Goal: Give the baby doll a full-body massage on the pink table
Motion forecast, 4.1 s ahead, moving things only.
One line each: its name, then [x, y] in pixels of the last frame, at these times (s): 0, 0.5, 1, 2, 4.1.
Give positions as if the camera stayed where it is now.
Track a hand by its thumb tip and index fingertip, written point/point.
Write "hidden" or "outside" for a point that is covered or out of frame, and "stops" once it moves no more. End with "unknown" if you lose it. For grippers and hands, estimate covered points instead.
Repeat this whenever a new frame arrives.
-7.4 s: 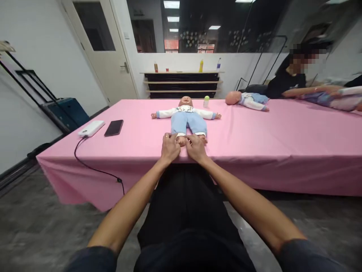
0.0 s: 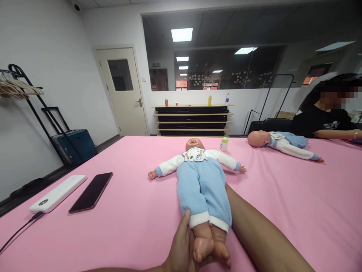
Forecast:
baby doll in blue and white elephant outfit: [199, 174] [200, 174] [204, 177] [207, 181] [200, 179]
left hand: [189, 208]/[221, 226] [191, 208]/[223, 228] [196, 214]/[234, 255] outside/[196, 225] [194, 140]/[194, 140]

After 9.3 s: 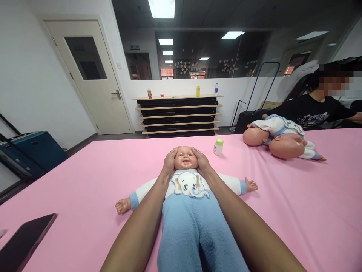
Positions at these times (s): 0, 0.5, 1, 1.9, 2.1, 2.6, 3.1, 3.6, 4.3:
left hand: [178, 149]/[181, 147] [177, 150]/[179, 150] [178, 151]/[179, 152] [190, 168]/[181, 147] [188, 169]/[180, 148] [183, 160]/[179, 148] [186, 165]/[179, 148] [185, 162]/[179, 148] [183, 159]/[179, 148]
right hand: [193, 149]/[189, 149] [187, 156]/[190, 146] [183, 169]/[192, 147] [192, 167]/[196, 146] [192, 167]/[195, 146] [195, 160]/[193, 146] [192, 165]/[194, 147] [194, 159]/[194, 146] [195, 158]/[194, 146]

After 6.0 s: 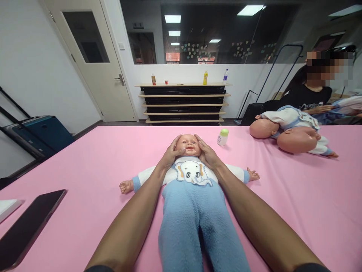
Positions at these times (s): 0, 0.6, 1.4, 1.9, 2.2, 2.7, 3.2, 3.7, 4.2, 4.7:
left hand: [184, 147]/[181, 135] [186, 148]/[182, 135] [185, 144]/[182, 135] [185, 147]/[182, 135] [189, 150]/[182, 135] [183, 144]/[181, 135] [185, 147]/[181, 135] [189, 152]/[181, 135] [189, 153]/[181, 135] [181, 143]/[181, 136]
right hand: [199, 142]/[196, 134] [198, 146]/[196, 134] [201, 142]/[197, 134] [199, 147]/[197, 134] [195, 150]/[198, 134] [199, 144]/[198, 134] [199, 147]/[197, 134] [194, 153]/[198, 134] [195, 151]/[198, 134] [201, 143]/[198, 135]

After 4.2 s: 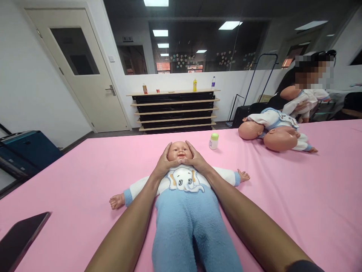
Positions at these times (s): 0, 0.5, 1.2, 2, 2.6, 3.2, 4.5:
left hand: [180, 160]/[171, 143] [172, 151]/[171, 144] [174, 153]/[171, 144] [180, 161]/[171, 143] [175, 154]/[171, 143] [175, 153]/[172, 143] [179, 158]/[171, 143]
right hand: [185, 158]/[188, 141] [190, 150]/[188, 142] [189, 151]/[188, 141] [184, 161]/[187, 142] [187, 153]/[188, 141] [190, 149]/[187, 141] [184, 159]/[188, 141]

